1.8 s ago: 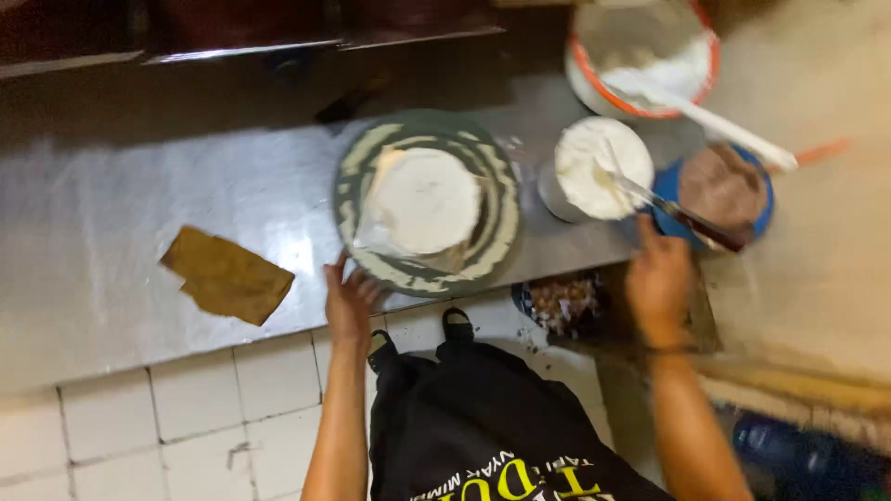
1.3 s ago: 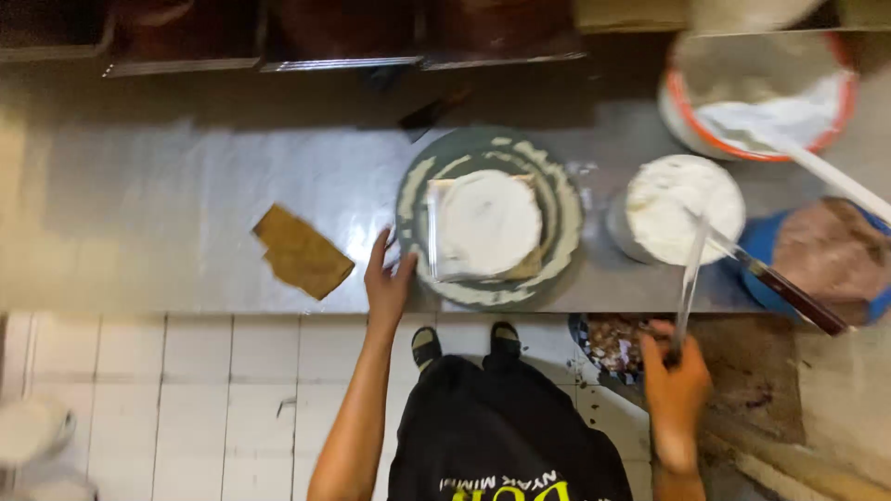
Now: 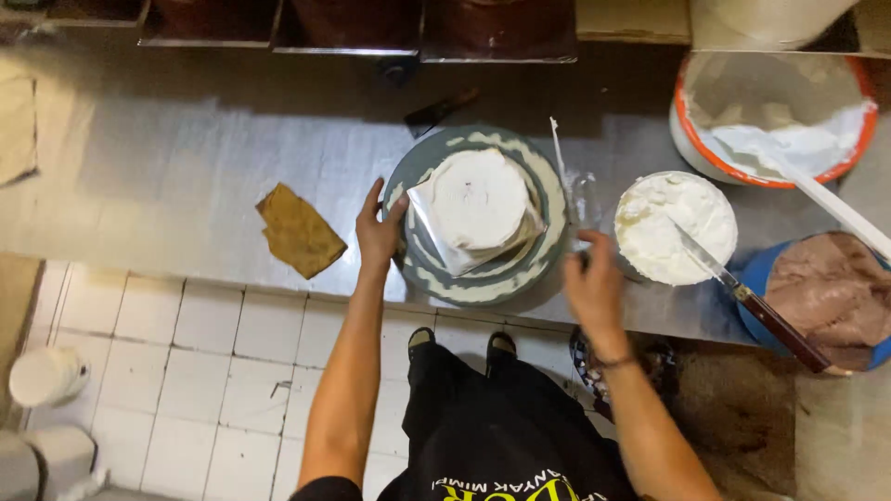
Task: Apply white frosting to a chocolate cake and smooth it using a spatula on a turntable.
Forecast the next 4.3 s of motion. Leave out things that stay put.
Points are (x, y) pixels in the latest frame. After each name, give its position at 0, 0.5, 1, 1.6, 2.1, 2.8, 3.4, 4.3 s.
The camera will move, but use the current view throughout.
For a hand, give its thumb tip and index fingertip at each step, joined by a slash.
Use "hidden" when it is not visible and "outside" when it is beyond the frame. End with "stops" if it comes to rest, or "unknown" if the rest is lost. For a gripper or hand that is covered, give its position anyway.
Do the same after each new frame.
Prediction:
black-handled icing spatula: (565, 188) (547, 237) (526, 249) (519, 250) (515, 247) (505, 245) (501, 243) (687, 346)
worn green cake turntable: (476, 216) (471, 208) (464, 206) (468, 205) (467, 205) (469, 204) (473, 201) (458, 213)
white frosted cake on foil board: (477, 199) (467, 191) (465, 187) (469, 187) (467, 187) (471, 189) (475, 185) (454, 202)
left hand: (408, 198)/(385, 181) (487, 336)/(486, 312) (449, 298)/(452, 288) (433, 290)/(438, 282) (407, 270)/(415, 261) (490, 307)/(493, 308) (499, 325)/(500, 314) (433, 303)/(441, 293)
right hand: (565, 256)/(575, 236) (601, 298)/(578, 260) (565, 307)/(546, 275) (553, 304)/(536, 273) (548, 304)/(533, 274) (539, 301)/(524, 272) (534, 301)/(519, 269) (701, 446)/(702, 385)

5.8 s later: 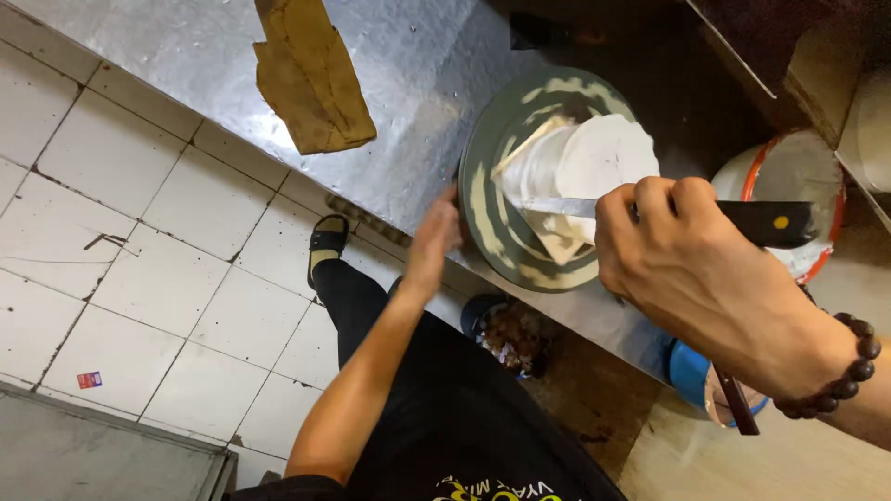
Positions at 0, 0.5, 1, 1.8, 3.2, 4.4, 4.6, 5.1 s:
black-handled icing spatula: (654, 214) (658, 220) (653, 225) (660, 225) (659, 233) (685, 238) (698, 277) (662, 330)
worn green cake turntable: (553, 181) (555, 177) (554, 174) (554, 176) (551, 181) (538, 175) (536, 175) (521, 165)
white frosted cake on foil board: (585, 167) (590, 167) (589, 166) (592, 165) (585, 174) (569, 173) (557, 174) (526, 155)
left hand: (448, 212)/(464, 187) (469, 220)/(473, 198) (465, 223)/(460, 193) (499, 269)/(502, 255) (482, 247)/(484, 224) (464, 245)/(471, 224) (474, 263)/(466, 218) (578, 340)/(576, 296)
right hand: (664, 204)/(671, 194) (676, 218)/(664, 199) (672, 222)/(666, 213) (681, 212)/(681, 205) (678, 225)/(677, 222) (679, 235)/(686, 239) (710, 292)/(711, 285) (644, 374)/(668, 349)

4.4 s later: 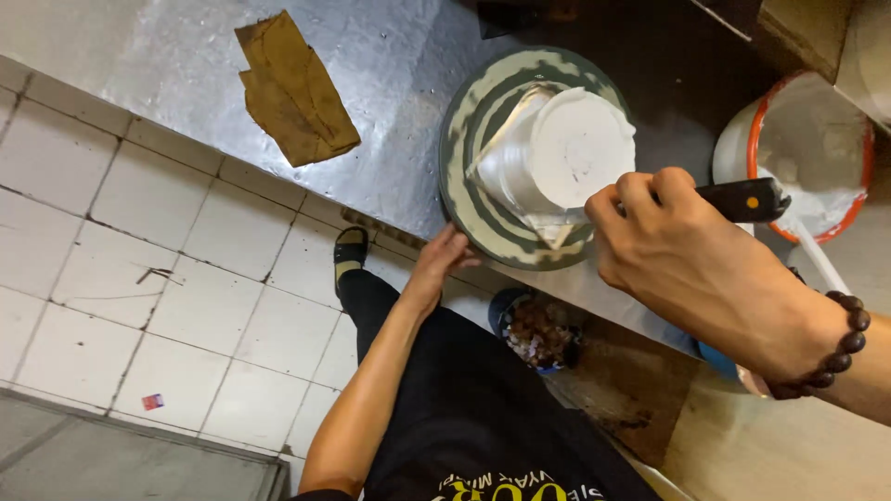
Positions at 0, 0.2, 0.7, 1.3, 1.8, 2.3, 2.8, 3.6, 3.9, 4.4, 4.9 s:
black-handled icing spatula: (668, 206) (695, 245) (689, 305) (651, 318) (627, 237) (604, 233) (572, 258) (670, 310) (601, 328) (540, 294) (524, 290)
worn green cake turntable: (536, 159) (533, 159) (516, 151) (519, 150) (509, 141) (502, 133) (509, 133) (505, 139) (517, 161) (531, 168) (531, 165)
white frosted cake on foil board: (568, 152) (554, 154) (521, 140) (520, 135) (512, 124) (508, 115) (514, 115) (509, 128) (523, 152) (542, 162) (548, 158)
left hand: (461, 239)/(470, 216) (473, 255)/(464, 211) (599, 323)/(595, 278) (517, 268)/(506, 248) (441, 207)/(419, 181) (425, 187)/(417, 176) (437, 197)/(431, 184) (431, 188)/(425, 181) (439, 154)/(435, 144) (449, 173)/(444, 178) (449, 192)/(442, 186)
right hand: (660, 204)/(671, 207) (710, 260)/(711, 252) (674, 353)/(697, 325) (660, 362)/(660, 354) (634, 277)/(634, 264) (612, 264)/(610, 248) (580, 292)/(578, 275) (638, 356)/(664, 343) (581, 378)/(595, 362) (530, 331)/(536, 318) (515, 336)/(522, 323)

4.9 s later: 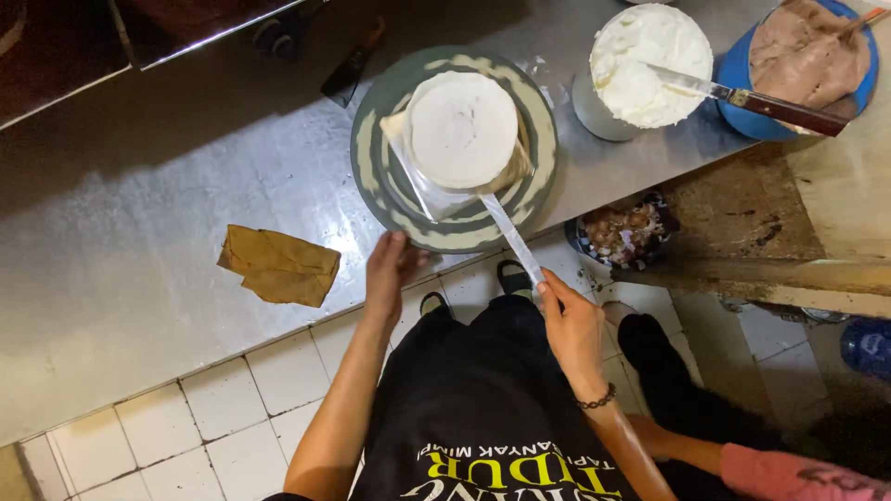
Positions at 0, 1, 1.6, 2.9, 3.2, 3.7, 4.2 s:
black-handled icing spatula: (518, 248) (498, 260) (678, 159) (613, 159) (567, 115) (512, 118) (585, 103)
worn green cake turntable: (454, 149) (449, 152) (445, 150) (442, 142) (434, 143) stops
white frosted cake on foil board: (461, 132) (449, 135) (433, 132) (428, 121) (430, 123) (433, 132) (425, 128)
left hand: (400, 234)/(405, 229) (421, 245)/(431, 252) (433, 246)/(441, 241) (435, 238)/(435, 232) (403, 235)/(392, 223) (399, 238)/(389, 231) (393, 245)/(394, 236)
right hand: (542, 289)/(542, 272) (530, 297)/(527, 284) (680, 199)/(680, 193) (669, 227)/(657, 190) (627, 176)/(608, 143) (566, 167)/(542, 139) (622, 176)/(617, 138)

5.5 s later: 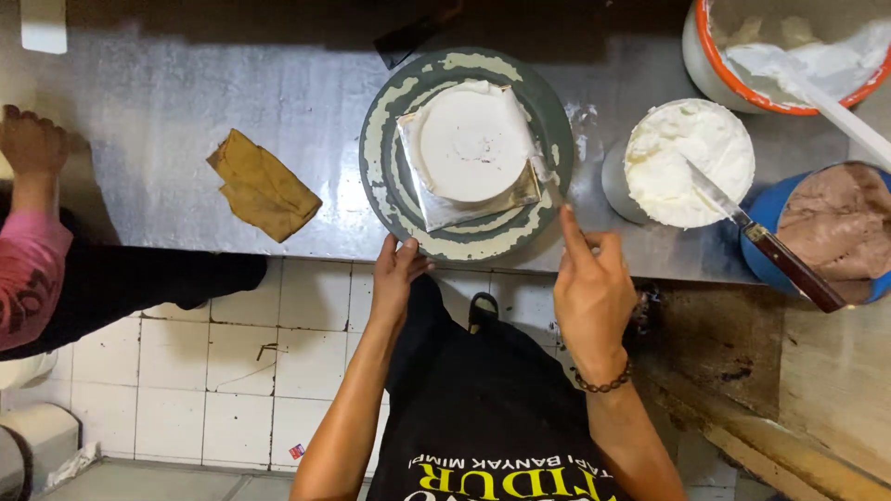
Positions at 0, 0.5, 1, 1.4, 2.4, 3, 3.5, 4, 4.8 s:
black-handled icing spatula: (548, 181) (601, 179) (685, 285) (576, 176) (649, 276) (623, 277) (561, 164) (537, 175) (689, 238)
worn green cake turntable: (466, 156) (465, 148) (451, 144) (461, 147) (456, 144) (469, 148) (469, 151) (472, 157) (445, 142)
white frosted cake on foil board: (472, 143) (468, 136) (455, 128) (462, 131) (449, 131) (463, 130) (468, 134) (468, 141) (438, 124)
left hand: (410, 240)/(406, 226) (410, 244)/(406, 229) (387, 229)/(381, 212) (400, 233)/(389, 217) (393, 256)/(397, 243) (384, 222)/(387, 206) (405, 228)/(401, 215) (415, 241)/(415, 227) (418, 241)/(419, 232)
right hand: (569, 249)/(559, 209) (610, 270)/(619, 231) (691, 380)/(700, 334) (597, 253)/(592, 214) (651, 323)/(662, 301) (637, 357)/(639, 316) (583, 249)/(578, 208) (558, 259)/(549, 213) (677, 321)/(688, 275)

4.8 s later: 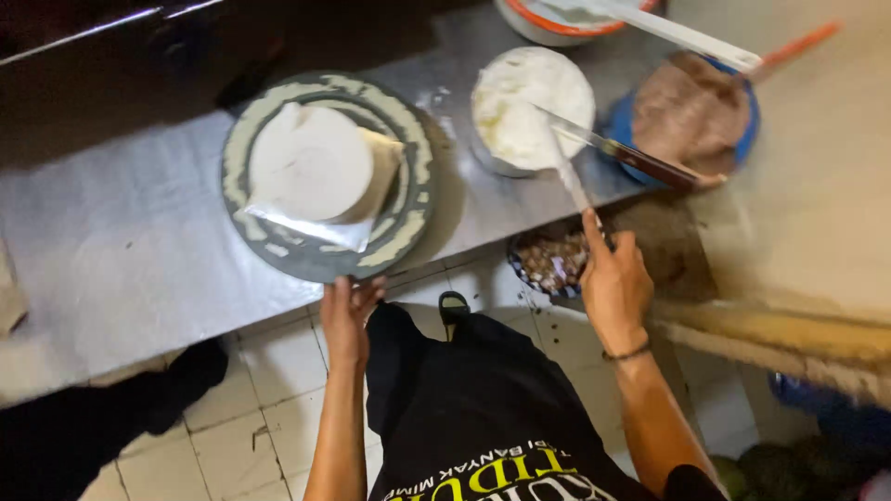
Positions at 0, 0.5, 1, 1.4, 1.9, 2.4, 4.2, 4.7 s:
black-handled icing spatula: (574, 184) (509, 187) (409, 168) (393, 179) (563, 142) (602, 224) hidden hidden
worn green cake turntable: (329, 178) (345, 173) (352, 177) (352, 174) (347, 169) (340, 175) hidden hidden
white frosted cake on foil board: (315, 164) (334, 156) (347, 160) (348, 157) (340, 150) (331, 156) hidden hidden
left hand: (337, 279)/(341, 270) (293, 265)/(287, 248) (314, 272)/(303, 258) (319, 274)/(310, 258) (308, 288)/(317, 271) (340, 290)/(351, 275) outside outside
right hand: (595, 261)/(585, 217) (556, 266)/(544, 225) (463, 233)/(440, 198) (445, 249)/(418, 213) (572, 216)/(572, 177) (617, 290)/(617, 248) unknown

